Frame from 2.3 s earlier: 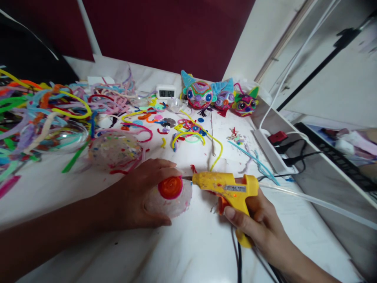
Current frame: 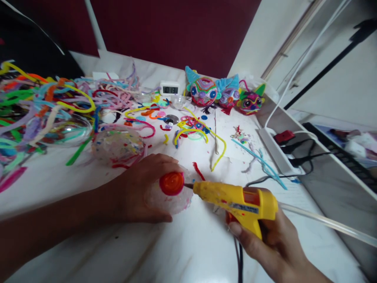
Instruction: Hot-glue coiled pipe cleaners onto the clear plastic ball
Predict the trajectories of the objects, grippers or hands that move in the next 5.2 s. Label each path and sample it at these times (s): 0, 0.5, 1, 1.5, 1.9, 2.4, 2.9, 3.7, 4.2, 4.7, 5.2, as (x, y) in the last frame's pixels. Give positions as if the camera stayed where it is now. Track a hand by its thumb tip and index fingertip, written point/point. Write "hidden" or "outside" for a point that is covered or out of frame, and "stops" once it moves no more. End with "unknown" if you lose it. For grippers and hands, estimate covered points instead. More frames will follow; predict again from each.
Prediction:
yellow hot glue gun: (242, 204) (237, 197) (237, 198) (242, 208) (243, 211) (240, 202) (235, 197) (234, 196) (239, 203) (243, 216) hidden
right hand: (235, 222)/(241, 199) (229, 217)/(234, 196) (229, 217)/(236, 194) (233, 226)/(242, 200) (239, 232)/(242, 204) (233, 221)/(241, 196) (227, 216)/(233, 195) (226, 217)/(231, 196) (230, 222)/(238, 199) (239, 232)/(242, 206) unknown

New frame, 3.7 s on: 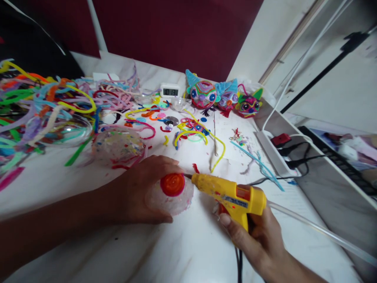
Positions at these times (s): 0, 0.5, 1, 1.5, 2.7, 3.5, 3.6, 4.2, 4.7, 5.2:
yellow hot glue gun: (233, 197) (238, 203) (241, 213) hidden (250, 218) (307, 211) (298, 212) (248, 159) (226, 155) (223, 156)
clear plastic ball with orange and red coil: (171, 193) (170, 193) (170, 193) (170, 193) (170, 192) (169, 188) (170, 188) (173, 187) stops
left hand: (173, 224)/(183, 174) (173, 217)/(181, 173) (176, 217)/(184, 174) (175, 216)/(183, 175) (173, 221)/(181, 174) (169, 215)/(179, 173) (170, 215)/(180, 173) (171, 210)/(180, 172) stops
right hand: (226, 217)/(231, 197) (230, 223)/(237, 200) (238, 233)/(241, 207) unknown

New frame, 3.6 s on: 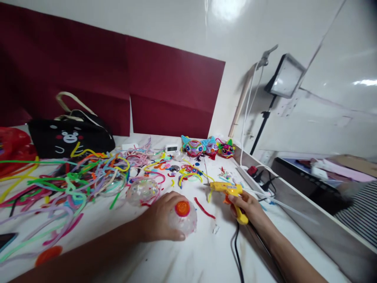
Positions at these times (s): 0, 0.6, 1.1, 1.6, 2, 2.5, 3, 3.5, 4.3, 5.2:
yellow hot glue gun: (230, 193) (222, 182) (213, 183) stops
short red pipe cleaner: (204, 210) (204, 210) (204, 210) (204, 210) (200, 198) (196, 203) (194, 204) (193, 205) (193, 206) (194, 211)
right hand: (226, 193)/(229, 199) (218, 179)/(217, 181) (209, 181)/(208, 180) (210, 196)/(212, 194) (200, 201)/(200, 199) (200, 208)/(200, 209) (199, 206)/(200, 211) (196, 208)/(197, 213) (195, 209)/(196, 214) (194, 216)/(195, 220)

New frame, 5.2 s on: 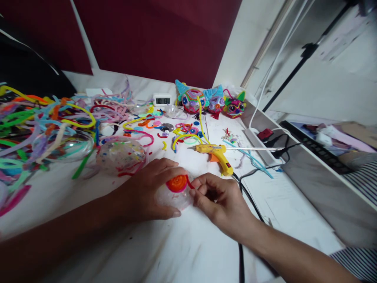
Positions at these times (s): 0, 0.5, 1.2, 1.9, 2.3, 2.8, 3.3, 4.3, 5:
short red pipe cleaner: (189, 183) (184, 201) (180, 202) (180, 199) (175, 197) (173, 194) (177, 192) (171, 193) (170, 195)
left hand: (177, 209)/(187, 175) (173, 204)/(186, 175) (178, 217)/(187, 176) (178, 204)/(189, 178) (178, 202)/(189, 180) (175, 196)/(187, 179) stops
right hand: (191, 193)/(191, 197) (192, 190)/(191, 193) (190, 190)/(186, 185) (190, 192)/(186, 190) (188, 194)/(186, 189) (188, 193)/(186, 191) (188, 191)/(185, 189) (197, 190)/(190, 178) (195, 189)/(184, 180)

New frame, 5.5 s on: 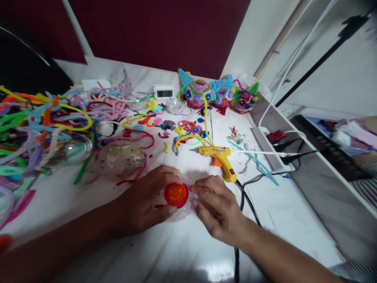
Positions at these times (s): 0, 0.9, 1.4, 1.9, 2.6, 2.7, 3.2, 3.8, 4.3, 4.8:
short red pipe cleaner: (171, 205) (172, 206) (172, 207) (171, 205) (177, 210) (177, 211) (190, 194) (191, 192) (189, 179) (190, 179)
left hand: (176, 208)/(184, 186) (173, 209)/(184, 184) (171, 207)/(186, 185) (169, 206)/(183, 180) (162, 213)/(182, 180) (161, 209)/(182, 180) (168, 206)/(175, 170) (170, 213)/(178, 172) (177, 210)/(178, 170) (172, 204)/(177, 173)
right hand: (196, 201)/(185, 193) (195, 201)/(184, 190) (195, 201)/(184, 192) (195, 202)/(189, 185) (176, 223)/(186, 177) (177, 221)/(188, 174) (193, 202)/(200, 163) (191, 212)/(189, 170) (225, 170)/(224, 160) (226, 164)/(231, 169)

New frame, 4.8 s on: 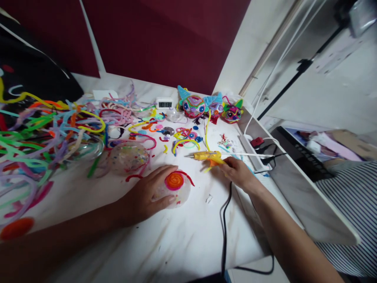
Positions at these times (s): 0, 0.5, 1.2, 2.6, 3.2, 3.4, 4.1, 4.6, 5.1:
yellow hot glue gun: (212, 159) (231, 145) (224, 179) (214, 183) (220, 191) (222, 194) (220, 191) (214, 182) (219, 187)
right hand: (217, 163)/(221, 168) (237, 155)/(239, 155) (220, 193)/(224, 181) (213, 198)/(214, 185) (219, 206)/(222, 192) (220, 209)/(224, 191) (218, 206)/(222, 190) (213, 196)/(215, 187) (217, 203)/(219, 191)

